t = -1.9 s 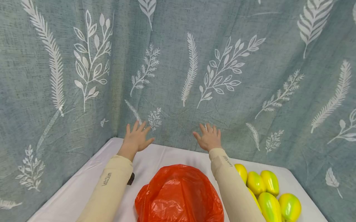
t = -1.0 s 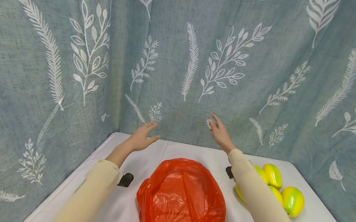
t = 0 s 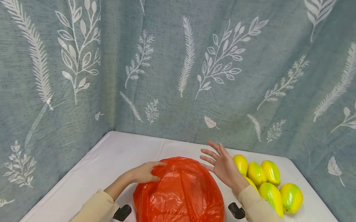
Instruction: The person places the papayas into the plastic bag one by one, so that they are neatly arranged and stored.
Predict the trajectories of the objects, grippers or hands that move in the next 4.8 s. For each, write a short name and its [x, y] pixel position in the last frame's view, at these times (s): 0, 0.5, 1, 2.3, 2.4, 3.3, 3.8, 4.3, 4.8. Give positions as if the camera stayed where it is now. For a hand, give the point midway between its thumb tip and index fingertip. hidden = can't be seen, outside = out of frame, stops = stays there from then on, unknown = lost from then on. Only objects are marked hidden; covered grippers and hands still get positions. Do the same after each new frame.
yellow-green papaya: [291, 198] [291, 198] [291, 198] [291, 198] [291, 198] [291, 198] [291, 198] [287, 192] [291, 184]
left hand: [157, 170] [155, 172] [156, 167] [160, 160] stops
right hand: [205, 141] [213, 155] [227, 160] [293, 160] [296, 161] unknown

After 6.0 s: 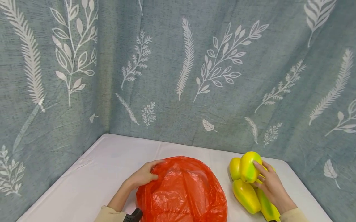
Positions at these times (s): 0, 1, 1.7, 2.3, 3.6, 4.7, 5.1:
yellow-green papaya: [251, 167] [208, 168] [198, 171] [190, 172] [176, 175] [171, 175] [173, 176]
right hand: [248, 158] [206, 159] [196, 160] [188, 161] [178, 166] [179, 170] [179, 170]

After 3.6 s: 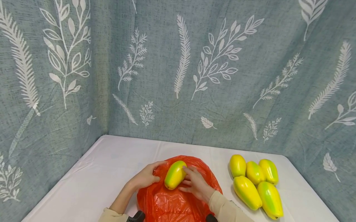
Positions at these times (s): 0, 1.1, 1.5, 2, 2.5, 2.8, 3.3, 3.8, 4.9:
right hand: [178, 165] [179, 169] [179, 169] [185, 169] [189, 166] [195, 162] [214, 158] [232, 155] [275, 163]

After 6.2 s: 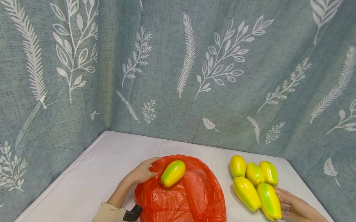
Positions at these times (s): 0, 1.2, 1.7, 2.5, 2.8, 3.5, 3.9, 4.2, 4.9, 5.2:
yellow-green papaya: [269, 201] [271, 201] [272, 194] [254, 182] [244, 177] [222, 171] [210, 170] [198, 170] [177, 180] [170, 188]
right hand: [266, 190] [266, 191] [268, 184] [251, 170] [241, 165] [220, 159] [206, 158] [194, 158] [174, 166] [169, 174]

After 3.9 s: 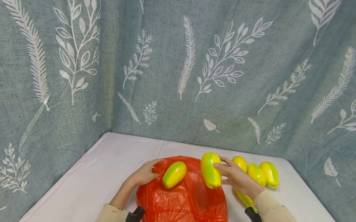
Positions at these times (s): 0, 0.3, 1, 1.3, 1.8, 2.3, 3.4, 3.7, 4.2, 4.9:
yellow-green papaya: [211, 170] [200, 171] [179, 181] [173, 189] [169, 195] [165, 200] [159, 201] [159, 201] [163, 199] [163, 199]
right hand: [207, 158] [195, 159] [175, 167] [170, 174] [164, 181] [160, 186] [157, 190] [160, 188] [174, 177] [197, 159]

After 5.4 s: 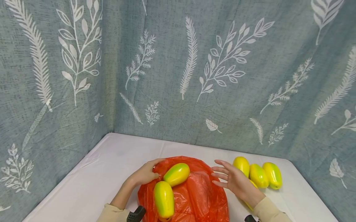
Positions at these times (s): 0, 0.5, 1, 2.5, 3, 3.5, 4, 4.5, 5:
yellow-green papaya: [251, 188] [251, 188] [251, 188] [251, 188] [251, 188] [251, 188] [251, 197] [249, 200] [245, 201]
right hand: [210, 159] [219, 159] [231, 161] [259, 171] [257, 178] [251, 181] [249, 184] [246, 187] [243, 187]

